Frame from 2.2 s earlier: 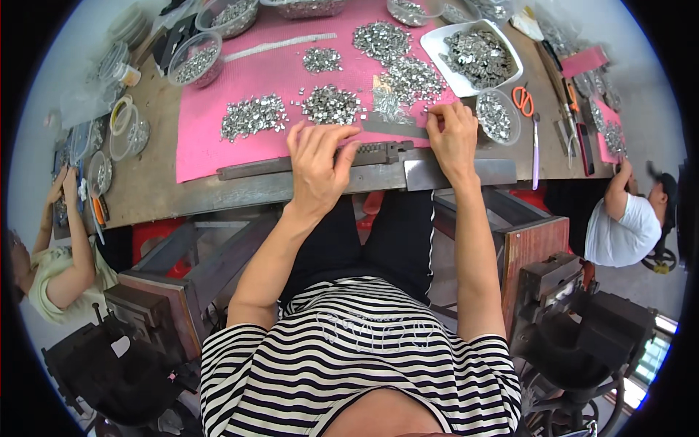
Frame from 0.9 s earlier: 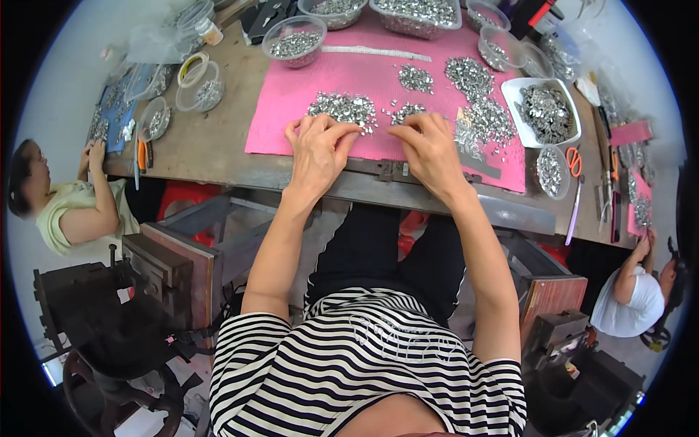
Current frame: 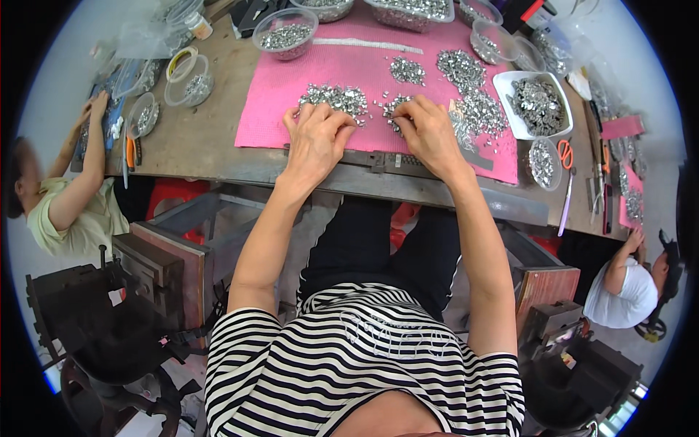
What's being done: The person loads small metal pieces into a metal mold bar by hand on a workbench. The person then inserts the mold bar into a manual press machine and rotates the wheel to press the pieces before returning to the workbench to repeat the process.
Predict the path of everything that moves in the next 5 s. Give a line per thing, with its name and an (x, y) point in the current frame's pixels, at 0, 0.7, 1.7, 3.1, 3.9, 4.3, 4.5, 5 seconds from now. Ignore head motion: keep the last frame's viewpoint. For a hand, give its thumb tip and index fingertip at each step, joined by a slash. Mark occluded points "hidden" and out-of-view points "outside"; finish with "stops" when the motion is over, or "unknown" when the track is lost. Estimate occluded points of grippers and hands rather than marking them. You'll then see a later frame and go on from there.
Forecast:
small silver metal piece: (355, 127) (356, 125) (404, 158) (404, 157) hidden hidden hidden hidden
small silver metal piece: hidden (370, 115) (411, 161) hidden hidden hidden hidden hidden
left hand: (348, 128)/(348, 123) (353, 128)/(351, 124) (397, 161)/(397, 155) (400, 161)/(400, 155) (348, 149)/(351, 133) (336, 131)/(333, 129) (347, 126)/(340, 125) (339, 131)/(339, 127)
right hand: (397, 119)/(397, 116) (372, 115)/(373, 111) (415, 165)/(417, 158) unknown

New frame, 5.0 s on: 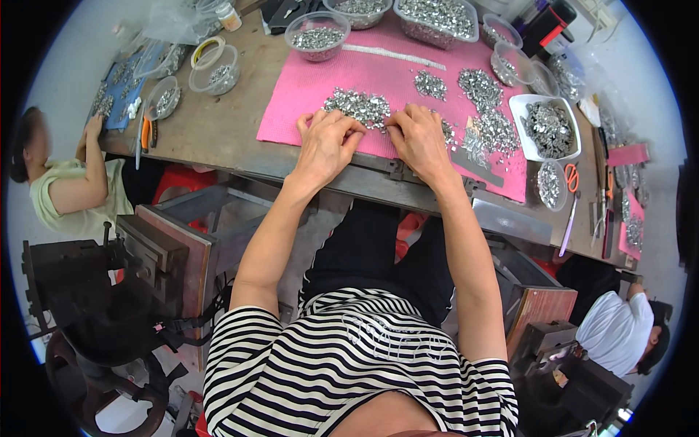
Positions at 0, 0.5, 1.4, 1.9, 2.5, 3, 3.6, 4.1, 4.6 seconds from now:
small silver metal piece: (364, 132) (363, 130) (420, 165) (417, 165) hidden hidden hidden hidden hidden
small silver metal piece: (387, 126) (406, 128) (433, 174) (439, 177) hidden hidden hidden hidden hidden
left hand: (359, 136)/(359, 132) (359, 134)/(358, 132) (414, 169)/(421, 163) (412, 168)/(415, 160) (377, 147)/(374, 119) (353, 145)/(352, 138) (367, 141)/(367, 138) (359, 138)/(359, 133) (359, 138)/(357, 135)
right hand: (391, 128)/(391, 123) (409, 131)/(411, 128) (436, 179)/(440, 173) (444, 186)/(446, 177) (399, 125)/(391, 107) (411, 150)/(400, 133) (392, 140)/(392, 133) stops

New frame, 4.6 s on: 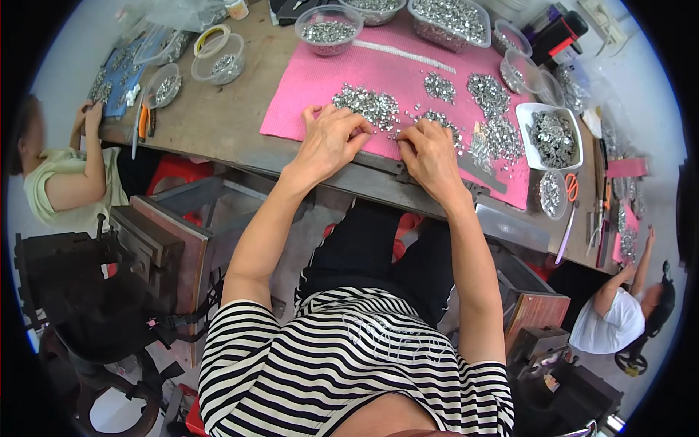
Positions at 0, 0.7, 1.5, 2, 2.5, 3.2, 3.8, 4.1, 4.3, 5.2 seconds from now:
small silver metal piece: (398, 139) (451, 178) hidden hidden hidden hidden hidden hidden hidden hidden
left hand: (365, 136)/(364, 133) (428, 175)/(428, 169) (368, 135)/(367, 131) (368, 132)/(365, 126) (365, 132)/(364, 128) (368, 125)/(367, 121) (389, 157)/(392, 154) (398, 143)/(400, 142) (397, 135)/(398, 130) (445, 181)/(445, 175)
right hand: (404, 142)/(402, 137) (454, 181)/(458, 176) (450, 192)/(450, 179) (462, 188)/(461, 179) (467, 187)/(469, 179) (473, 187)/(474, 179) stops

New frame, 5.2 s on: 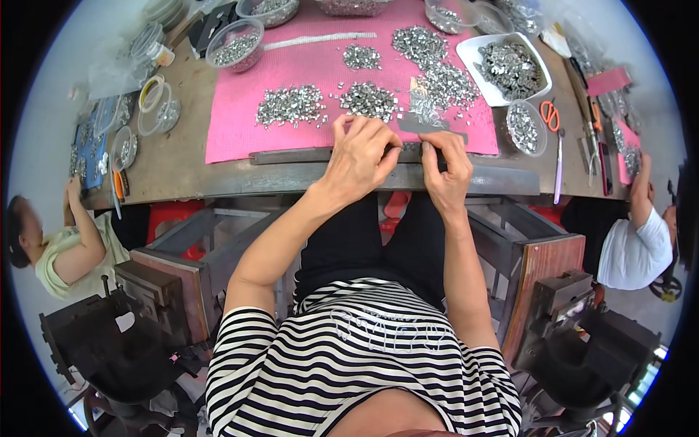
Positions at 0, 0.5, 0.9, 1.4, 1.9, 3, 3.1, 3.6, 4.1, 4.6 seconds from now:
small silver metal piece: hidden hidden (518, 124) (475, 134) (467, 139) (417, 149) (421, 145) (413, 149) hidden hidden
left hand: (395, 150)/(393, 143) (398, 147)/(393, 133) (369, 144)/(370, 137) (370, 145)/(374, 137) (370, 146)/(374, 138) (375, 145)/(377, 138) (376, 145)/(378, 138) (376, 144)/(378, 137) (377, 145)/(379, 138) (355, 121)/(352, 116)
right hand: (428, 144)/(425, 136) (501, 122)/(503, 109) (522, 127)/(522, 124) (485, 132)/(486, 128) (471, 142)/(472, 136) (426, 153)/(423, 147) (428, 150)/(427, 145) (424, 159)/(418, 147) (425, 172)/(423, 150) (405, 124)/(404, 111)

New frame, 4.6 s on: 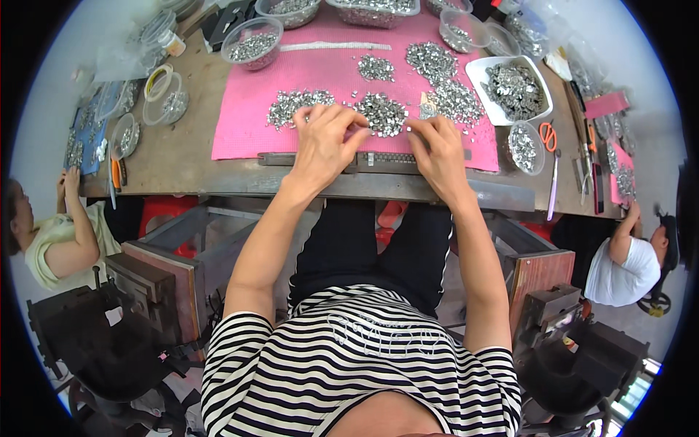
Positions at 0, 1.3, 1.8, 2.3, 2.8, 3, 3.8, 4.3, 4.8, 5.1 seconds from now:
left hand: (364, 130)/(361, 125) (378, 149)/(374, 145) (396, 159)/(393, 152) (390, 151)/(391, 147) (395, 140)/(396, 133) (390, 142)/(389, 137) (394, 142)/(392, 136) (394, 141)/(392, 136) (393, 142)/(391, 136) (391, 144)/(386, 140)
right hand: (412, 137)/(412, 125) (411, 153)/(414, 149) (412, 138)/(414, 134) (411, 157)/(412, 149) (411, 130)/(412, 125) (411, 132)/(415, 129) (415, 130)/(415, 122) (418, 153)/(421, 151) (405, 128)/(406, 123) (420, 150)/(422, 143)

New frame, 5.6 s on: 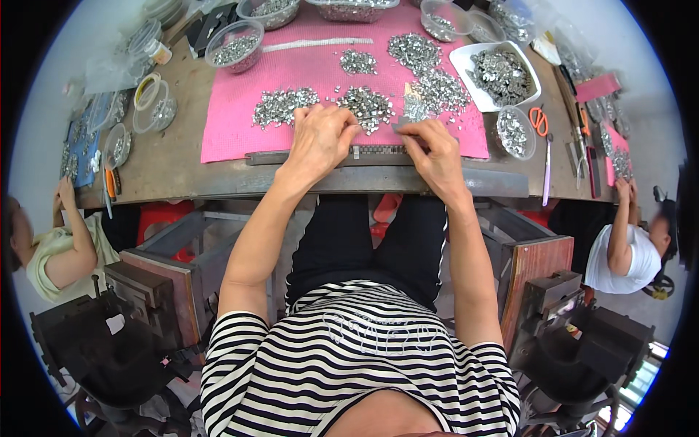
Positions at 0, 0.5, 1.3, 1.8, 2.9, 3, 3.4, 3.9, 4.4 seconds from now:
left hand: (359, 129)/(352, 128) (347, 130)/(343, 127) (370, 150)/(369, 143) (350, 123)/(345, 118) (345, 128)/(343, 126) (345, 128)/(343, 126) (343, 131)/(341, 127) (361, 154)/(359, 142) (361, 153)/(361, 140)
right hand: (403, 139)/(403, 130) (392, 134)/(395, 131) (380, 130)/(382, 127) (377, 149)/(382, 144) (374, 130)/(383, 127) (374, 131)/(383, 127) (377, 131)/(381, 126) (386, 130)/(386, 125) (376, 141)/(380, 136)

